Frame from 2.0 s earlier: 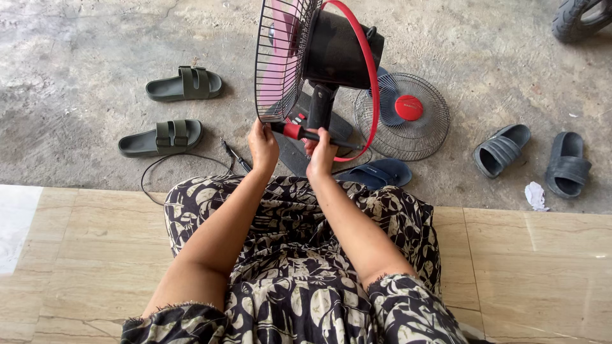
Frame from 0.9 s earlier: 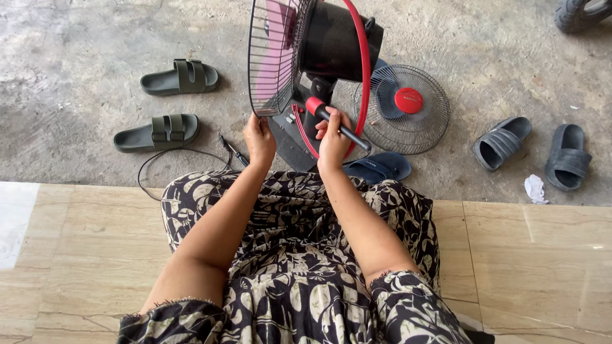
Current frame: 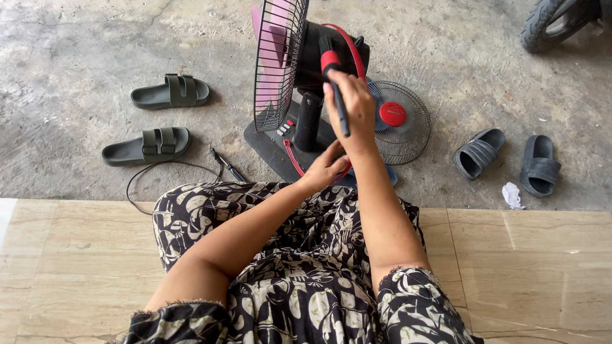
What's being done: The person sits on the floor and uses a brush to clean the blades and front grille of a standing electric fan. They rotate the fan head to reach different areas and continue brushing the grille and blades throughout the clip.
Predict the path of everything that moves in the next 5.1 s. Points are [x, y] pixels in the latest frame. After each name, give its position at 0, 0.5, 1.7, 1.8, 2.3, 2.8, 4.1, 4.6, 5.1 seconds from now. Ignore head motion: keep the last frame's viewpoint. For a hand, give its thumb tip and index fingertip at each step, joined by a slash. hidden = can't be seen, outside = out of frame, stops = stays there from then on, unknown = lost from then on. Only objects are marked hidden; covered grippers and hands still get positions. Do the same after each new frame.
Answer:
black cleaning brush with red collar: [335, 81] [423, 100] [389, 98] [391, 79] [368, 100] [368, 103] [386, 86] [374, 94] [358, 91]
red plastic fan rim ring: [346, 105] [325, 104] [318, 102] [319, 98] [315, 97] [323, 102] [319, 101] [315, 97] [312, 98]
left hand: [345, 160]/[342, 141] [318, 124]/[333, 118] [305, 129]/[315, 134] [305, 130]/[312, 137] [305, 112]/[308, 120] [309, 125]/[318, 115] [309, 124]/[319, 119] [306, 122]/[316, 117] [303, 121]/[311, 136]
right hand: [330, 85]/[333, 77] [425, 86]/[412, 94] [381, 85]/[371, 93] [388, 77]/[381, 78] [357, 92]/[352, 100] [355, 95]/[352, 104] [378, 84]/[373, 85] [366, 89]/[363, 89] [349, 89]/[348, 86]

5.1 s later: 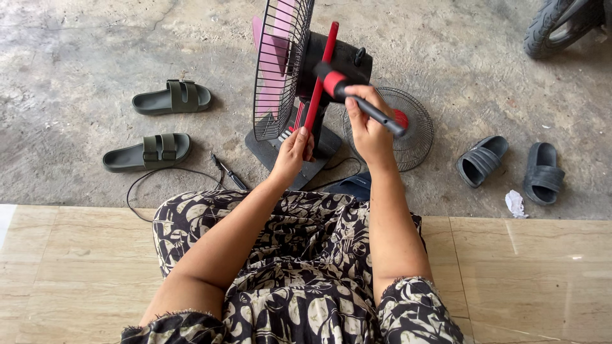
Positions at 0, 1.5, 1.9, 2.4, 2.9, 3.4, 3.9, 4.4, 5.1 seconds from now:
black cleaning brush with red collar: [358, 99] [374, 85] [374, 95] [371, 95] [371, 98] [376, 99] [389, 90] [404, 92] [409, 98]
red plastic fan rim ring: [313, 105] [318, 107] [318, 102] [317, 104] [315, 113] [321, 120] [318, 130] [310, 151] [312, 149]
left hand: [304, 128]/[312, 142] [309, 128]/[314, 119] [310, 121]/[316, 114] [308, 121]/[314, 117] [313, 120]/[323, 119] [316, 124]/[324, 129] [318, 131]/[325, 131] [320, 127]/[332, 127] [325, 127]/[335, 125]
right hand: [349, 97]/[348, 94] [365, 86]/[365, 81] [367, 90]/[361, 91] [369, 89]/[361, 92] [369, 92]/[361, 97] [374, 92]/[367, 101] [385, 82]/[378, 86] [409, 87]/[397, 89] [410, 93]/[402, 90]

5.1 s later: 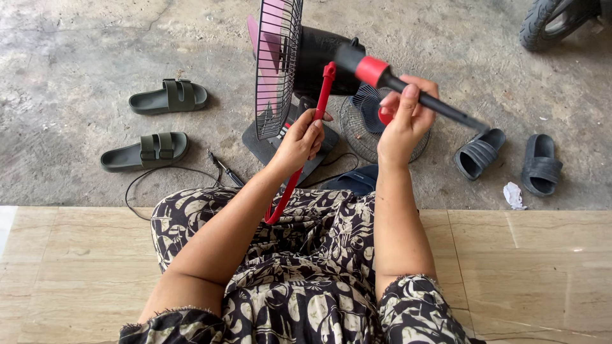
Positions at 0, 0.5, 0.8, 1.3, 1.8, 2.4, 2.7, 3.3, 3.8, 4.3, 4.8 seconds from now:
black cleaning brush with red collar: [405, 89] [412, 85] [411, 87] [408, 87] [398, 100] [414, 97] [397, 100] [403, 97] [393, 99] [389, 104] [396, 105]
red plastic fan rim ring: [308, 143] [310, 143] [310, 144] [311, 140] [305, 140] [307, 138] [308, 132] [313, 120] [313, 117] [314, 109] [315, 106]
left hand: [321, 120]/[331, 118] [322, 122]/[332, 120] [322, 123]/[332, 123] [321, 124]/[332, 122] [316, 120]/[326, 121] [320, 125]/[330, 113] [316, 125]/[329, 110] [318, 123]/[325, 99] [314, 120]/[319, 97] stops
right hand: [406, 83]/[398, 81] [411, 79]/[402, 81] [410, 81]/[404, 80] [405, 83]/[398, 84] [399, 93]/[390, 96] [415, 92]/[407, 91] [394, 94]/[387, 96] [402, 93]/[395, 93] [394, 95]/[386, 96] [391, 97]/[381, 99] [399, 96]/[388, 98]

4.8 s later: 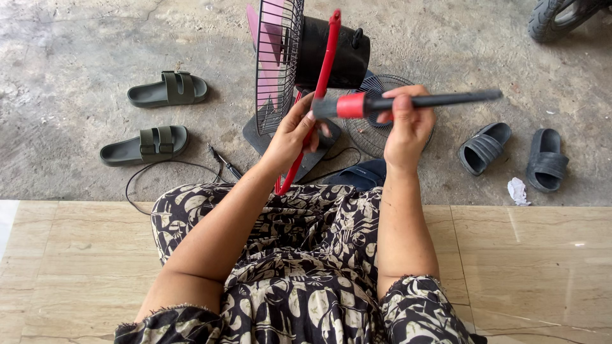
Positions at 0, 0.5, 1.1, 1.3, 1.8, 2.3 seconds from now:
red plastic fan rim ring: [317, 103] [319, 96] [321, 96] [317, 98] [321, 93] [326, 89]
left hand: [312, 112]/[317, 93] [313, 115]/[316, 96] [319, 120]/[321, 100] [315, 121]/[316, 100] [313, 114]/[315, 105] [319, 122]/[321, 94]

